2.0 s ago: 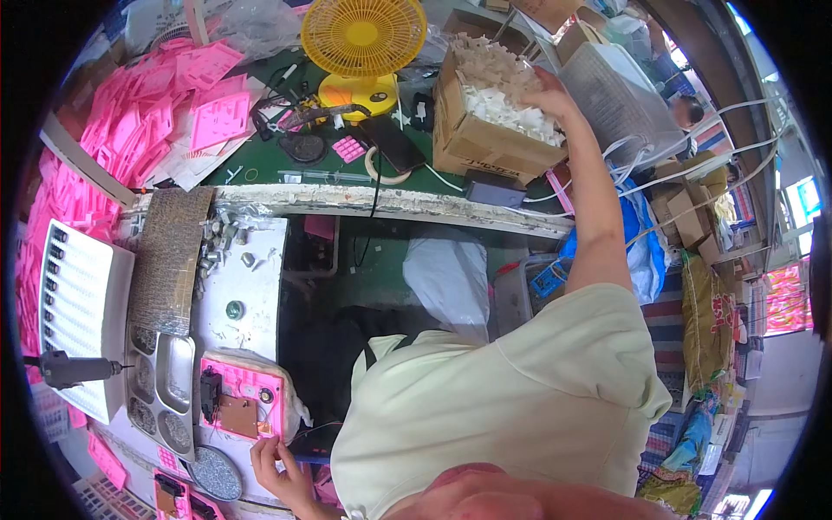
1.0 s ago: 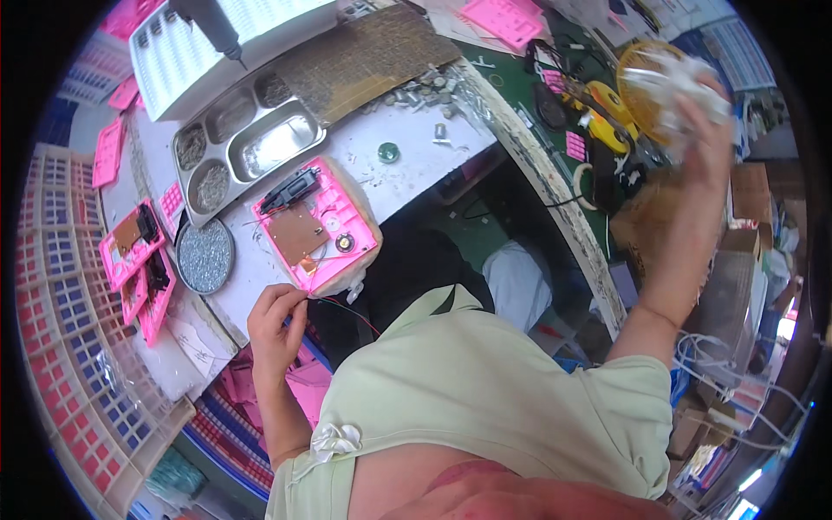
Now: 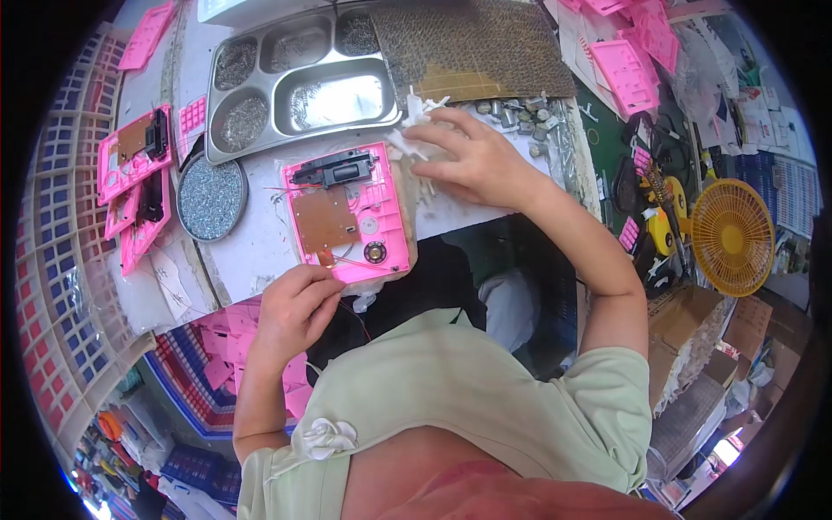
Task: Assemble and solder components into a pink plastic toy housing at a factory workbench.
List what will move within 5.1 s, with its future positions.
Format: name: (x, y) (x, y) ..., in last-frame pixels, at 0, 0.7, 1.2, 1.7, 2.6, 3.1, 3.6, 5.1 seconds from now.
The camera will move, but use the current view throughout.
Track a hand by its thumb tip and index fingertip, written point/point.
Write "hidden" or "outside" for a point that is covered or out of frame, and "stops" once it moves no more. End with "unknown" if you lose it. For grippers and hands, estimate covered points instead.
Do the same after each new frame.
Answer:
handful of white plastic parts: (419, 136) (451, 131) (443, 137) stops
flat white plastic latch: hidden (461, 201) (461, 201) (410, 203) (477, 213) (475, 215) (460, 214) (378, 221)
left hand: (337, 295)/(337, 287) (424, 197)/(449, 162) (335, 218)/(335, 201) (337, 288)/(333, 275) (357, 110)/(351, 103) (286, 84)/(282, 80) (331, 91)/(324, 80) (344, 268)/(335, 247)
right hand: (444, 177)/(417, 168) (490, 148)/(486, 137) (484, 153)/(487, 131) (405, 221)/(396, 191) (471, 227)/(474, 203) (468, 230)/(474, 204) (451, 227)/(455, 199) (396, 231)/(389, 214)

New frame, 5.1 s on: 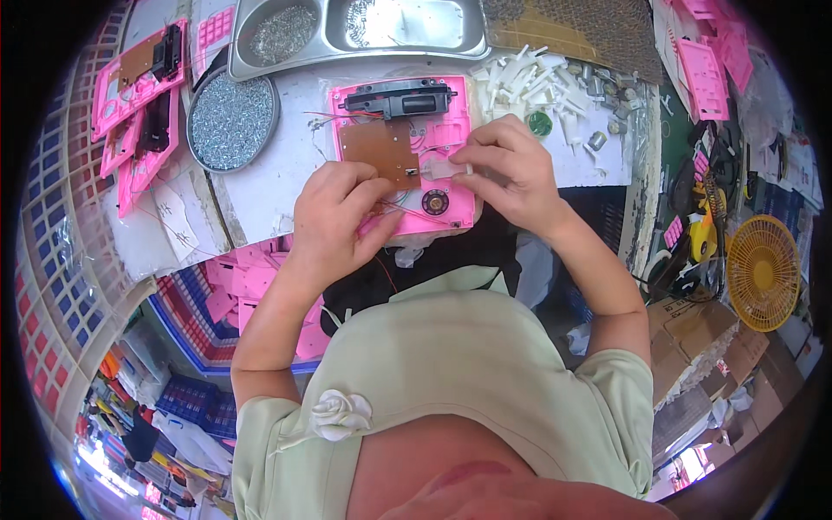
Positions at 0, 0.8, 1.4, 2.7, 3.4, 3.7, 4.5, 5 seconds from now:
small silver motor: (595, 140) (592, 143) hidden (567, 204) (556, 147) (559, 153) (568, 164) (567, 162)
left hand: (390, 214)/(384, 188) (378, 214)/(385, 193) (548, 215)/(526, 202) (488, 16)/(481, 7) (491, 22)/(488, 16) (489, 21)/(486, 17) (481, 18)/(476, 6) (500, 6)/outside
right hand: (460, 180)/(459, 161) (583, 151)/(596, 135) (536, 238)/(534, 194) (551, 225)/(559, 184) (546, 164)/(550, 127) (549, 172)/(554, 132) (557, 184)/(562, 142) (555, 181)/(562, 139)

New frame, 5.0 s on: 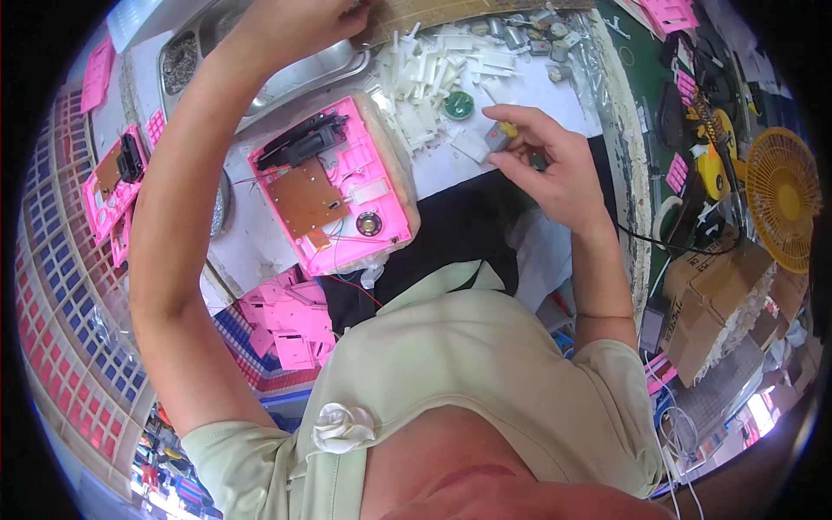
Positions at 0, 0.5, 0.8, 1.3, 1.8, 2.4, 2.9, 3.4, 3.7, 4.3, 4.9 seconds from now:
small silver motor: (499, 135) (476, 93) (454, 104) (369, 225) (363, 231) (361, 258) (361, 262) (362, 240) (393, 151) (379, 134) (357, 156)
left hand: (359, 8)/(354, 2) (332, 209)/(336, 194) (347, 242)/(347, 226) (370, 246)/(345, 207) (374, 251)/(347, 211) (363, 259)/(344, 257) (353, 261)/(337, 263) (350, 250)/(334, 251) (321, 197)/(306, 187) (371, 175)/(367, 165) (343, 216)/(333, 207)
right hand: (495, 160)/(486, 113) (483, 110)/(471, 81) (476, 108)/(457, 85) (391, 244)/(367, 194) (386, 247)/(362, 199) (382, 261)/(361, 238) (381, 266)/(358, 254) (388, 243)/(362, 229) (418, 164)/(392, 131) (407, 144)/(395, 116) (384, 159)/(371, 139)

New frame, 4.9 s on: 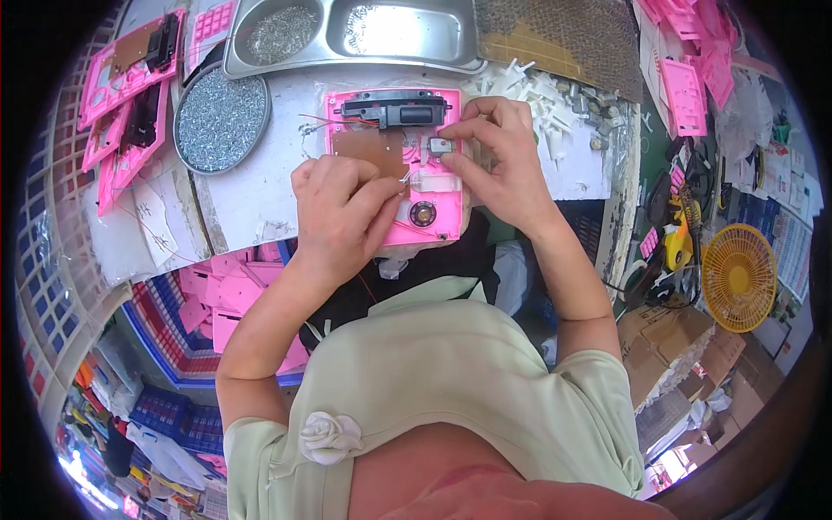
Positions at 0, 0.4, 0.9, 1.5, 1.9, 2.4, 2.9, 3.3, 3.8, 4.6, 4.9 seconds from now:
black soldering iron: (689, 221) (689, 221) (689, 221) (689, 221) (689, 221) (689, 221) (689, 221) (689, 221) (689, 221) (691, 304) (579, 228)
left hand: (392, 198)/(396, 185) (361, 172)/(360, 152) (360, 195)/(363, 173) (334, 168)/(324, 144) (336, 140)/(331, 128) (337, 176)/(328, 150) (403, 150)/(410, 136) (409, 152)/(416, 137) (409, 144)/(413, 134) (410, 154)/(409, 146) (416, 162)/(418, 151)
right hand: (451, 159)/(448, 136) (457, 161)/(457, 132) (378, 143)/(357, 127) (396, 145)/(396, 134) (370, 127)/(359, 112) (408, 160)/(404, 146) (427, 153)/(430, 140) (430, 156)/(431, 144) (524, 169)/(530, 160) (695, 318)/(693, 318) (568, 233)/(583, 223)

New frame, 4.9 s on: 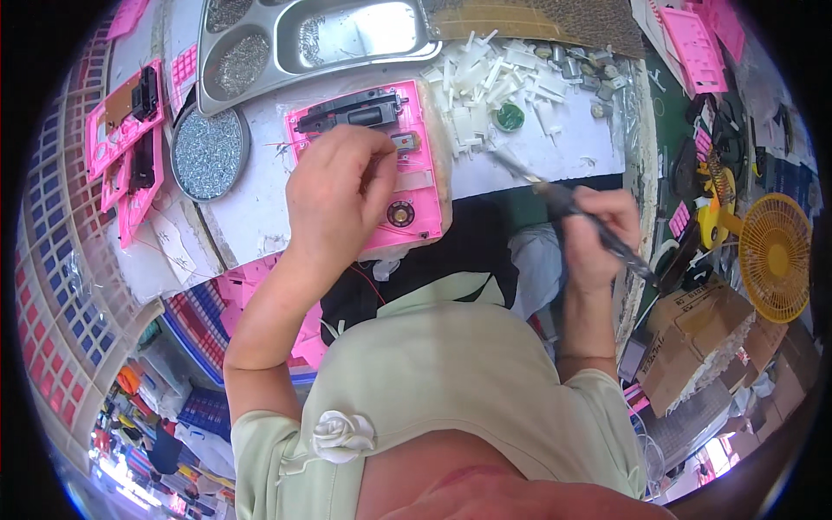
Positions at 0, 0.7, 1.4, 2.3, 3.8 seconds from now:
black soldering iron: (575, 211) (521, 193) (517, 193) (520, 196) (521, 185)
right hand: (570, 216)/(588, 204) (499, 209)/(509, 187) (497, 210)/(507, 187) (499, 209)/(510, 189) (499, 199)/(511, 177)

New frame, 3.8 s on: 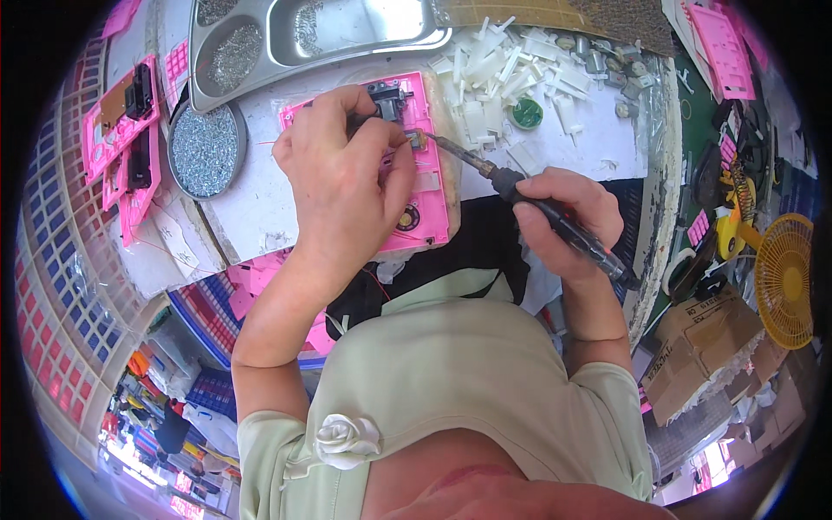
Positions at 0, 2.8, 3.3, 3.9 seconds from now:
black soldering iron: (536, 203) (395, 95) (379, 106) (382, 104)
left hand: (398, 152)/(393, 142) (351, 139)/(351, 126) (349, 139)/(344, 136) (344, 139)/(349, 129)
right hand: (511, 207)/(525, 184) (367, 126)/(343, 57) (364, 126)/(326, 86) (358, 134)/(323, 80)

